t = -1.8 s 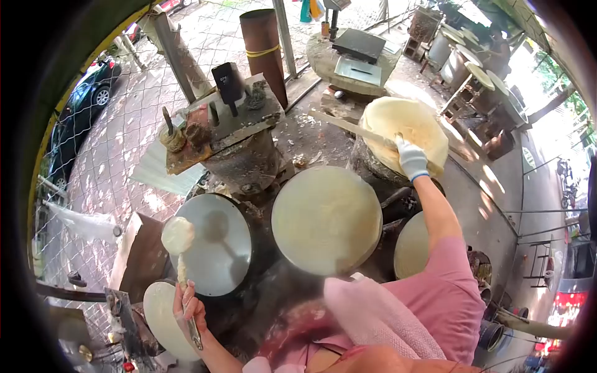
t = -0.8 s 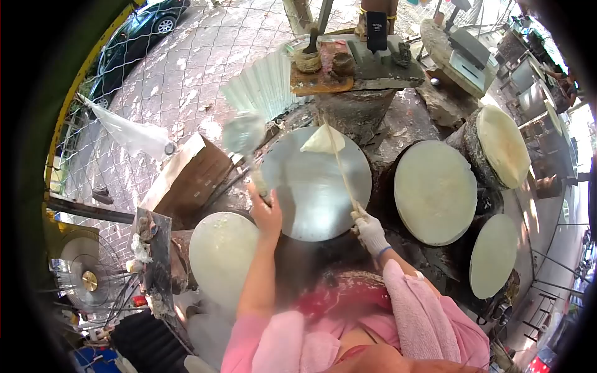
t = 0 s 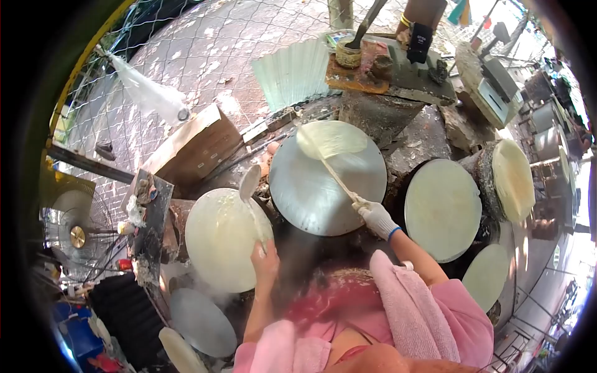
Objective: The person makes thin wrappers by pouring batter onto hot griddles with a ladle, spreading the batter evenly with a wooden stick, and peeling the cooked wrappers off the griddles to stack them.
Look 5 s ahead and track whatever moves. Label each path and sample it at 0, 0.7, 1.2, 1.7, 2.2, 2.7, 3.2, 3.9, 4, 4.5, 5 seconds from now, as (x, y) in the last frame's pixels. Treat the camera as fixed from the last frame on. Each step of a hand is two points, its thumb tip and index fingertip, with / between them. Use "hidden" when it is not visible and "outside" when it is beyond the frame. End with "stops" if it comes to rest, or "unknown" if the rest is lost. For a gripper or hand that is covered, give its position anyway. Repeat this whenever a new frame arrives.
metal ladle: (254, 209) (260, 239) (261, 252) (264, 206) (319, 244) (241, 262) (250, 280) (282, 272) (282, 274) (284, 275) (303, 260)
wooden spreading stick: (332, 172) (340, 175) (330, 186) (343, 159) (376, 203) (308, 201) (349, 197) (361, 190) (361, 166) (373, 161) (374, 203)
left hand: (269, 240)/(270, 245) (283, 263)/(286, 269) (282, 273)/(284, 278) (275, 235)/(271, 240) (320, 279)/(314, 280) (257, 292)/(258, 294) (274, 305)/(275, 306) (308, 298)/(309, 298) (308, 299)/(308, 299) (311, 300)/(311, 300) (327, 290)/(327, 294)
right hand: (357, 206)/(358, 195) (370, 190)/(366, 187) (379, 187)/(372, 185) (383, 166)/(376, 161) (403, 220)/(396, 219) (320, 241)/(326, 242) (366, 232)/(370, 235) (388, 222)/(392, 205) (389, 199)/(394, 181) (389, 203)/(394, 185) (393, 228)/(387, 223)

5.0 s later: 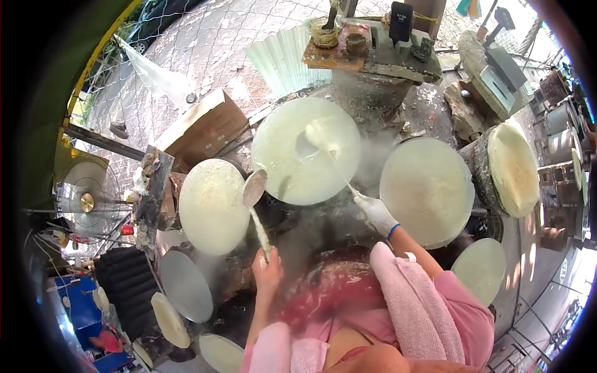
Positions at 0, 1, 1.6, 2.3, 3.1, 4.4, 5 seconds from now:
metal ladle: (255, 215) (271, 190) (226, 293) outside outside outside (167, 287)
wooden spreading stick: (340, 173) (292, 203) (312, 171) outside outside (215, 335) (179, 267)
left hand: (275, 249)/(276, 253) (276, 192)/(278, 198) (235, 308)/(246, 309) outside outside outside (169, 284)/(175, 282)
right hand: (358, 199)/(356, 195) (301, 233)/(301, 229) (344, 209)/(343, 200) outside/(280, 372) outside (252, 340)/(238, 329) (202, 275)/(197, 262)

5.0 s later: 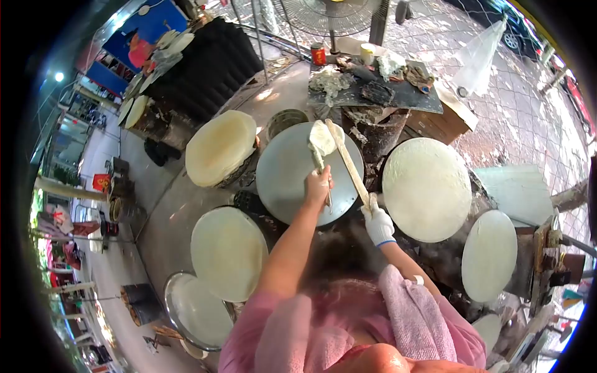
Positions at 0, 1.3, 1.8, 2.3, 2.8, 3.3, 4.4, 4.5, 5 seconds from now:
metal ladle: (318, 160) (237, 217) (247, 225) (248, 233) (247, 217) (257, 210) (230, 251) (233, 254) (258, 256)
wooden spreading stick: (350, 168) (324, 146) (307, 162) (307, 167) (302, 152) (302, 172) (315, 202) (305, 229) (330, 215)
left hand: (328, 165)/(330, 170) (256, 236)/(259, 243) (266, 245)/(269, 253) (266, 253)/(269, 258) (258, 230)/(260, 236) (264, 232)/(258, 233) (243, 279)/(243, 283) (247, 281)/(248, 285) (277, 279)/(278, 283)
right hand: (363, 211)/(373, 196) (355, 173)/(356, 173) (346, 177)/(342, 178) (350, 163)/(347, 164) (343, 152)/(339, 153) (346, 165)/(341, 167) (312, 230)/(320, 233) (305, 240)/(315, 241) (352, 230)/(359, 231)

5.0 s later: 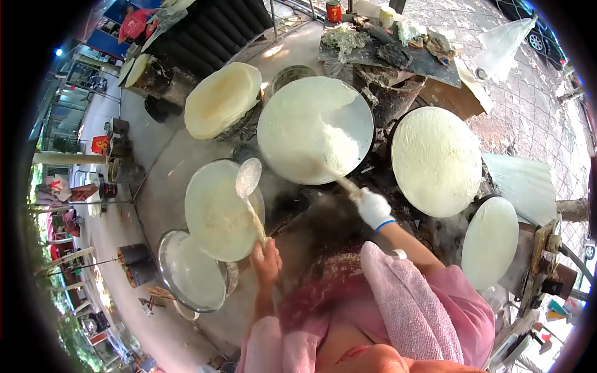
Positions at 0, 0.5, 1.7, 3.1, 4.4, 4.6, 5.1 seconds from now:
metal ladle: (253, 212) (267, 195) (316, 119) (461, 334) outside outside (471, 348)
wooden spreading stick: (334, 173) (349, 128) (353, 151) (454, 327) outside outside (442, 361)
thin round wrapper: (463, 326) (463, 326) (463, 326) (463, 326) outside stops
left hand: (271, 239)/(272, 243) (284, 225)/(285, 230) (319, 131)/(317, 138) (449, 331)/(447, 343) outside outside (461, 348)/(468, 342)
right hand: (356, 192)/(363, 194) (376, 162)/(385, 146) (361, 201)/(361, 195) (440, 343)/(449, 342) outside outside (424, 365)/(423, 364)

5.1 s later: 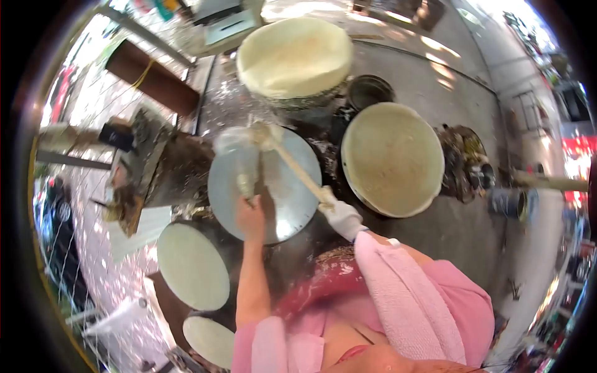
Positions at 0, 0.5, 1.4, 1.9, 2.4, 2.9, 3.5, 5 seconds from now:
metal ladle: (243, 173) (204, 234) (220, 261) (234, 273) (233, 277) (225, 241) (255, 269) (255, 294)
wooden spreading stick: (298, 171) (281, 177) (256, 175) (261, 192) (264, 182) (264, 178) (267, 224) (290, 203)
left hand: (258, 197)/(244, 197) (223, 255)/(226, 258) (246, 277)/(251, 280) (260, 287)/(264, 289) (256, 289)/(260, 292) (245, 264)/(241, 268) (271, 293)/(270, 294) (283, 308)/(285, 308)
right hand: (323, 209)/(326, 195) (307, 206)/(308, 191) (297, 185)/(291, 181) (304, 183)/(298, 181) (300, 167)/(293, 165) (299, 168)/(291, 162) (292, 252)/(292, 254) (333, 215)/(333, 203)

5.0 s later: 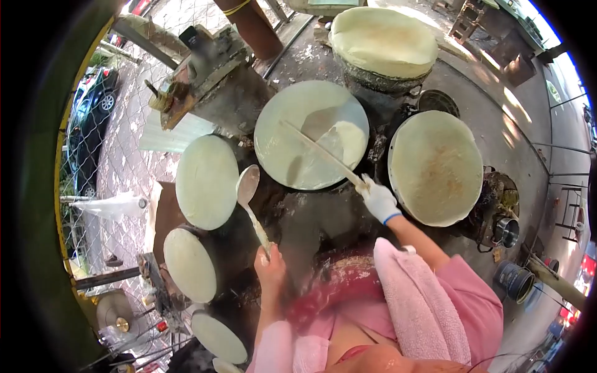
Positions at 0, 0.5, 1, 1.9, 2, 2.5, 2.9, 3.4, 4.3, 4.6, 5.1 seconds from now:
metal ladle: (254, 218) (251, 225) (248, 203) (273, 146) (277, 142) (278, 179) (246, 177) (270, 206) (239, 235) (269, 284) (308, 368)
wooden spreading stick: (328, 157) (323, 83) (366, 148) (333, 165) (347, 168) (330, 175) (314, 190) (384, 149) outside (452, 28) hidden
thin round wrapper: (436, 168) (436, 168) (436, 168) (436, 168) (436, 168) (436, 168) (436, 168) (436, 168) (406, 12) (384, 35) (384, 46)
left hand: (273, 245)/(274, 246) (270, 252)/(271, 253) (267, 234)/(269, 237) (281, 158)/(282, 164) (286, 150)/(286, 155) (284, 183)/(290, 188) (240, 197)/(253, 200) (254, 226)/(270, 227) (241, 256)/(252, 253) (274, 305)/(284, 299) outside/(330, 370)
right hand: (362, 186)/(366, 177) (342, 108)/(348, 91) (377, 174)/(374, 170) (369, 200)/(370, 188) (374, 204)/(376, 191) (327, 217)/(332, 206) (332, 222)/(340, 206) (407, 184)/(413, 164) (468, 6)/(469, 6) (429, 42)/(434, 42) (430, 63)/(434, 68)

